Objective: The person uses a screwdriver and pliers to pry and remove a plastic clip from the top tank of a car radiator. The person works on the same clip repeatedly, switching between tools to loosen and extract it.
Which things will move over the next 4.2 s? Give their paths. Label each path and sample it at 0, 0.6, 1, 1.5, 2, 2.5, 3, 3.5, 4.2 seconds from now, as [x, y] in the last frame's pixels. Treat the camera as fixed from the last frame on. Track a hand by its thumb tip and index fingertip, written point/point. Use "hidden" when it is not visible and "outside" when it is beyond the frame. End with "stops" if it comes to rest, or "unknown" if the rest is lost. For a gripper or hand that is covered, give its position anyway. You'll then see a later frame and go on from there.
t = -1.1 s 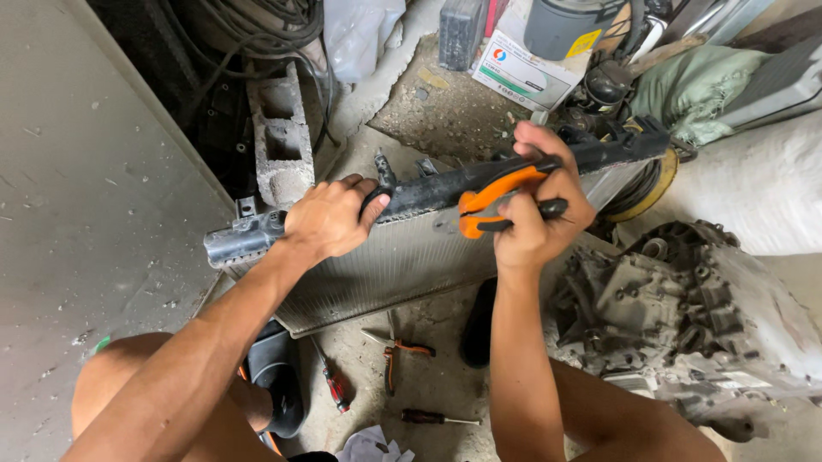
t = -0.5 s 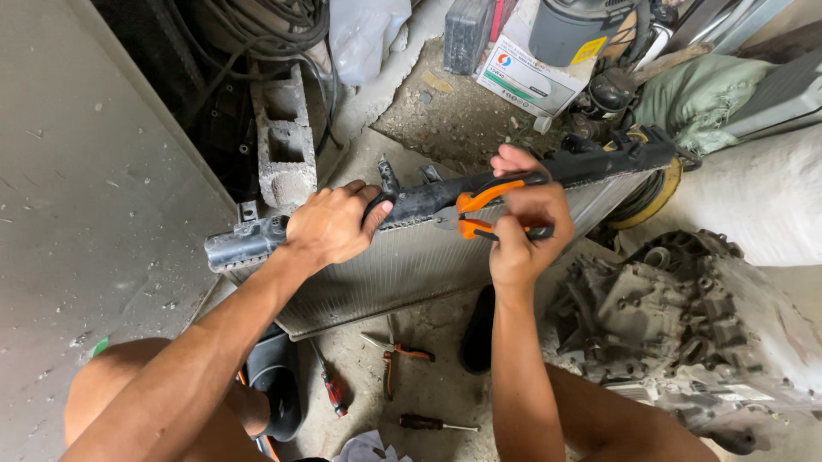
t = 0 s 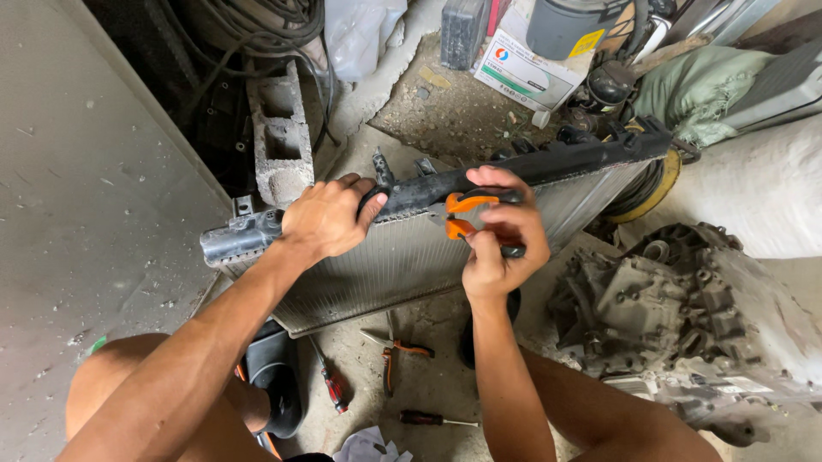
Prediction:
orange and black combination pliers: [471, 216] [470, 233] [469, 255] [483, 217] [482, 205] [453, 225] [432, 225] [426, 226] [432, 247]
right hand: [483, 224]/[491, 202] [490, 251]/[490, 227] [494, 289]/[496, 270] [510, 229]/[528, 197] [513, 205]/[516, 171] [483, 248]/[485, 193] [455, 248]/[443, 197] [440, 243]/[428, 202] [458, 272]/[458, 246]

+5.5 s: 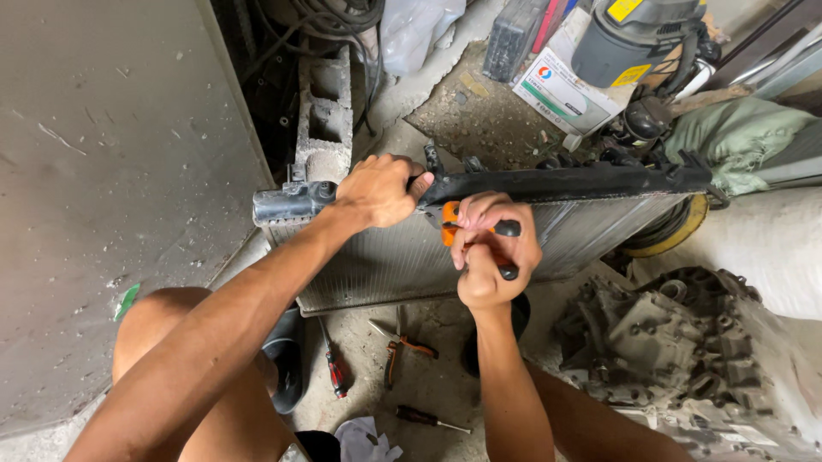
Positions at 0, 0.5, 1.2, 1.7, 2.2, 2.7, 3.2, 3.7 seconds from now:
orange and black combination pliers: [459, 228] [448, 268] [443, 344] [447, 395] stops
dark-handled screwdriver: [428, 418] [428, 418] [428, 418] [428, 418] [428, 418] [428, 418] [396, 386] [367, 356]
car radiator with black top tank: [450, 239] [465, 238] [471, 242] [471, 243] [470, 245] [469, 244] [470, 244] [472, 239]
left hand: [431, 178]/[423, 181] [429, 181]/[421, 187] [437, 203]/[419, 178] [431, 219]/[421, 176] [412, 167]/[406, 170] [409, 165]/[396, 181] [407, 160]/[394, 170] [400, 165]/[399, 167]
right hand: [482, 246]/[483, 219] [448, 301]/[447, 299] [410, 304]/[399, 309] [414, 339]/[419, 339] [385, 350]/[399, 338] [375, 412]/[390, 380] [380, 422]/[390, 396] [360, 355]/[363, 347]

